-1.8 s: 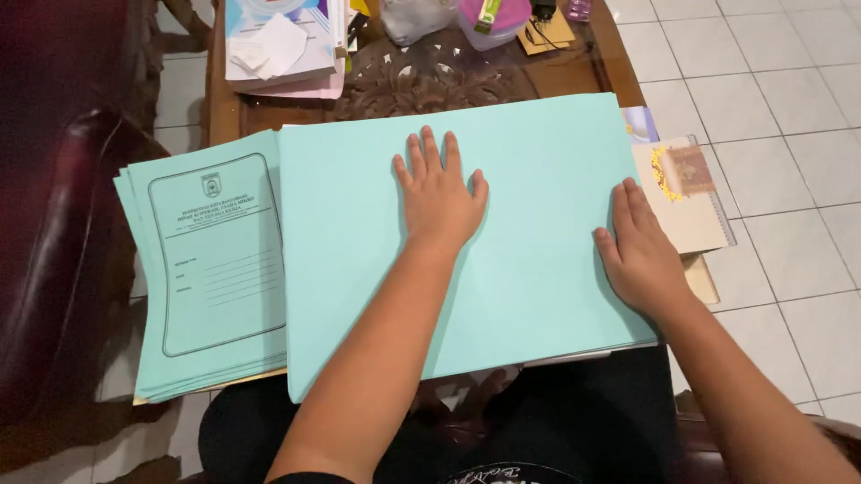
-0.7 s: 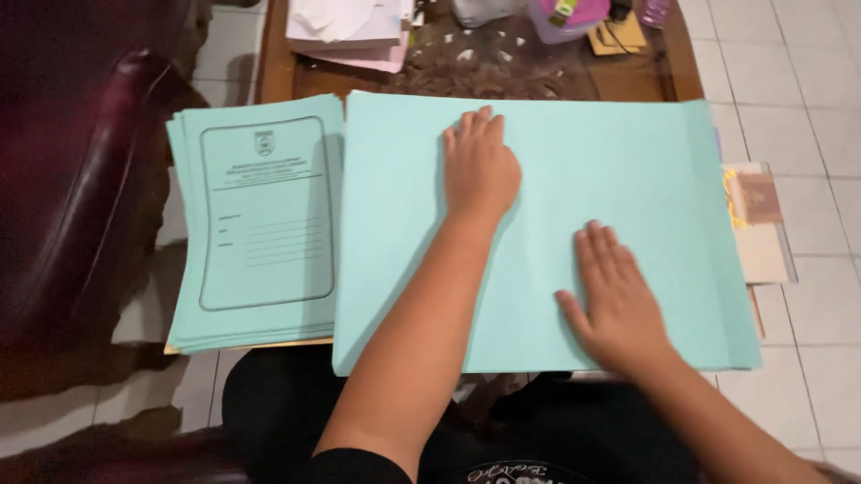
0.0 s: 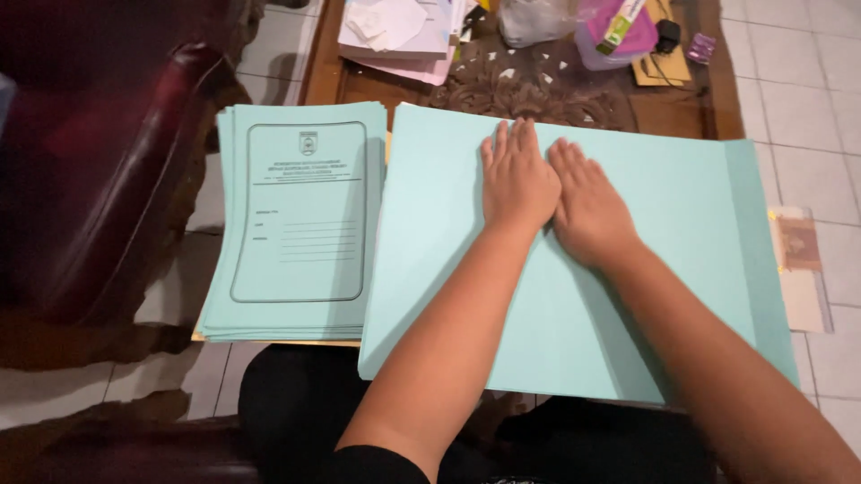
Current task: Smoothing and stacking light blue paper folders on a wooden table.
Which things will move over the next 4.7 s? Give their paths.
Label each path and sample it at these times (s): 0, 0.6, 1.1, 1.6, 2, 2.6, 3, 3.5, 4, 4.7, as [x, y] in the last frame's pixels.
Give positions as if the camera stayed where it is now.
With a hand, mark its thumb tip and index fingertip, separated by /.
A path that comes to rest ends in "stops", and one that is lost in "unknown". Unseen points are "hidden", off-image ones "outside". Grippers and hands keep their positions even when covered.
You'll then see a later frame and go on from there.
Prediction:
light blue paper folder: [568, 258] [583, 261] [578, 265] [568, 266] [567, 261] [573, 265] [582, 264] [589, 264] [585, 270] [593, 266]
left hand: [537, 163]/[526, 123] [530, 164]/[527, 128] [532, 167]/[529, 131] [564, 183]/[577, 170] [565, 180]/[576, 166] [546, 172]/[560, 153] [531, 163]/[534, 126] [529, 158]/[531, 124] [622, 238]/[628, 202] [588, 166]/[579, 131]
right hand: [551, 195]/[552, 151] [542, 266]/[554, 218] [550, 185]/[560, 145] [719, 248]/[735, 220] [703, 176]/[717, 151] [674, 184]/[690, 154] [551, 231]/[557, 186] [539, 168]/[544, 130] [714, 245]/[756, 221] [739, 273]/[753, 267]

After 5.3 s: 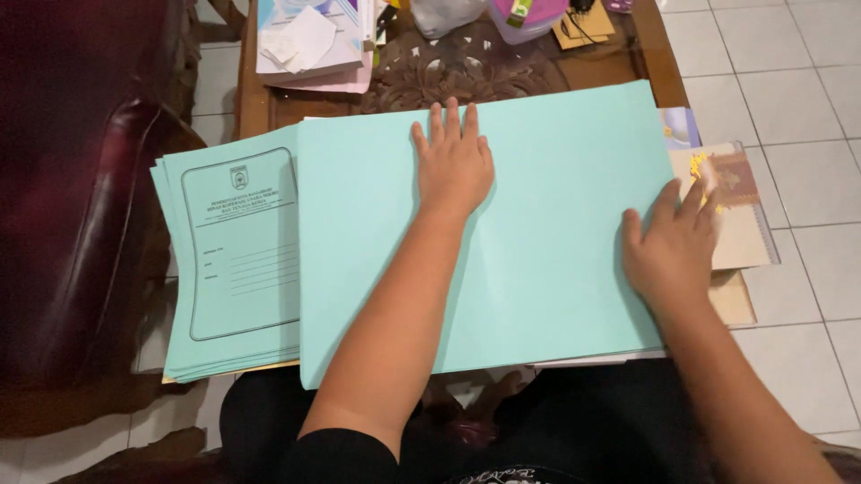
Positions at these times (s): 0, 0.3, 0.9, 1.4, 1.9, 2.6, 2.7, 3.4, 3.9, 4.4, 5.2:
light blue paper folder: [491, 235] [479, 237] [490, 249] [519, 258] [506, 248] [379, 275] stops
light blue paper folder: [239, 247] [239, 247] [239, 247] [239, 247] [239, 247] [239, 247] [239, 247] [249, 244] [49, 288] [537, 221] [612, 207]
left hand: [481, 139]/[469, 106] [466, 134]/[458, 104] [492, 160]/[478, 124] [512, 280]/[495, 232] [497, 164]/[480, 130] [208, 336]/[184, 336] [215, 341]/[180, 349] [183, 333]/[173, 324] outside [437, 319]/[414, 278] [475, 251]/[462, 216]
right hand: [635, 213]/[679, 183] [490, 227]/[486, 185] [543, 190]/[560, 156] [543, 182]/[570, 147] [541, 180]/[570, 145] [293, 384]/[281, 335] [251, 425]/[233, 369] [285, 395]/[266, 345] [275, 341]/[314, 257] [603, 263]/[596, 242] [694, 262]/[712, 259]

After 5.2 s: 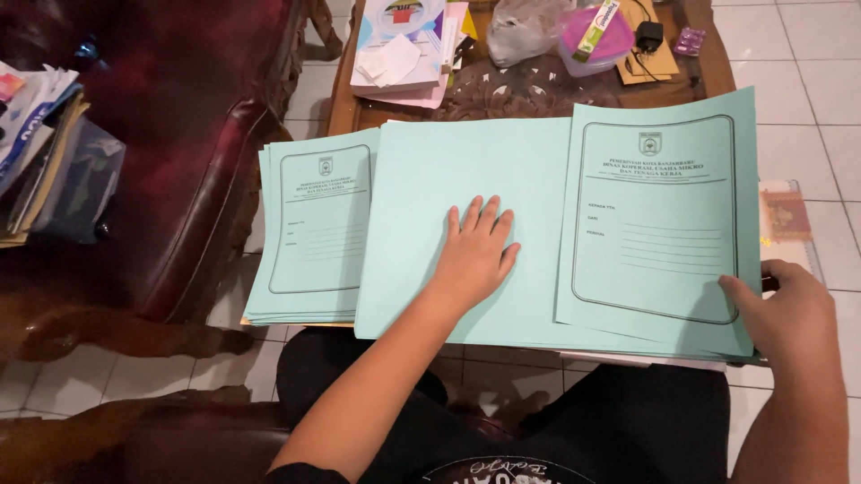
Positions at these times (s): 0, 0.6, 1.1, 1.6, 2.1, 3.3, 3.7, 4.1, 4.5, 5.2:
light blue paper folder: [654, 226] [657, 235] [654, 230] [626, 224] [620, 231] [620, 231] [629, 208] [538, 234] stops
left hand: [516, 245]/[508, 214] [517, 254]/[515, 217] [526, 262]/[520, 214] [521, 255]/[519, 214] [536, 261]/[526, 210] [536, 276]/[525, 221] [527, 259]/[527, 219] [473, 244]/[489, 210] [337, 203]/[351, 178] [504, 165]/[514, 144]
right hand: [727, 279]/[748, 280] [735, 290]/[751, 306] [731, 285]/[751, 304] [703, 277]/[719, 292] [704, 283]/[716, 249] [683, 278]/[716, 253] [764, 248]/[726, 228] [523, 290]/[526, 248] [517, 294]/[525, 250] [529, 249]/[523, 209]

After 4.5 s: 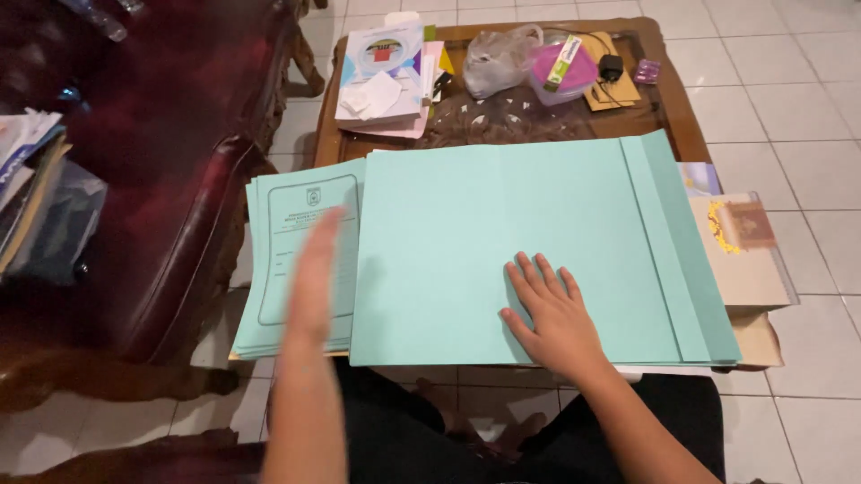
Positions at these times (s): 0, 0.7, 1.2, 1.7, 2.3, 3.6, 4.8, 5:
left hand: [323, 230]/[336, 206] [482, 189]/[491, 169] [484, 183]/[486, 163] [506, 198]/[510, 179] [519, 204]/[516, 176] [499, 184]/[488, 159] [487, 187]/[484, 164] [491, 187]/[486, 163]
right hand: [502, 311]/[507, 268] [511, 268]/[503, 229] [504, 199]/[495, 168] [581, 288]/[615, 257] [613, 205]/[635, 176] [622, 166]/[625, 143] [608, 171]/[627, 146] [633, 224]/[656, 201]

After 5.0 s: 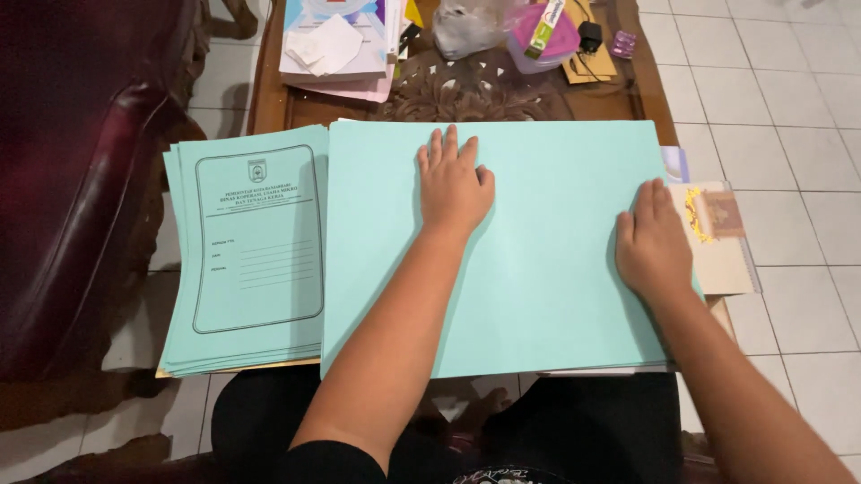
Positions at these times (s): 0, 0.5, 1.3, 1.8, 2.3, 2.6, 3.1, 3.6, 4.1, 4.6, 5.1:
light blue paper folder: [504, 249] [500, 243] [495, 244] [509, 237] [518, 240] [503, 237] [486, 243] [500, 235] [509, 227] stops
left hand: [480, 170]/[472, 141] [532, 307]/[507, 259] [544, 181]/[501, 138] [533, 316]/[506, 262] [532, 317]/[502, 267] [526, 291]/[503, 245] [521, 137]/[493, 108] [557, 305]/[544, 256] [315, 358]/[322, 350] [223, 346]/[173, 356] [205, 341]/[173, 350]
right hand: [626, 215]/[646, 190] [623, 223]/[641, 198] [629, 221]/[647, 196] [593, 229]/[622, 191] [476, 156]/[479, 125] [602, 157]/[626, 134] [643, 228]/[656, 197] [634, 230]/[657, 195] [410, 367]/[430, 303] [263, 412]/[264, 350] [278, 400]/[267, 347]

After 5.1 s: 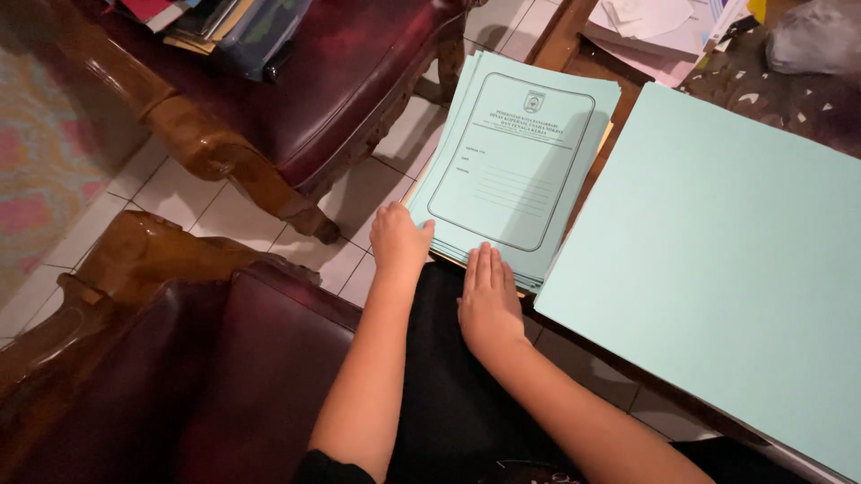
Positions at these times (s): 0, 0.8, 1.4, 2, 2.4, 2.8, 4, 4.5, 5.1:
light blue paper folder: [514, 164] [496, 143] [788, 184] outside outside outside outside outside [809, 304]
left hand: [429, 224]/[405, 218] [417, 198]/[416, 180] [623, 290]/[616, 261] [788, 338]/[807, 303] [793, 391]/[814, 310] [786, 400]/[812, 312] [779, 400]/[810, 310] [776, 400]/[805, 309] [765, 331]/[790, 297]
right hand: [458, 302]/[474, 255] [433, 315]/[462, 257] outside outside outside outside outside outside [768, 374]/[771, 328]

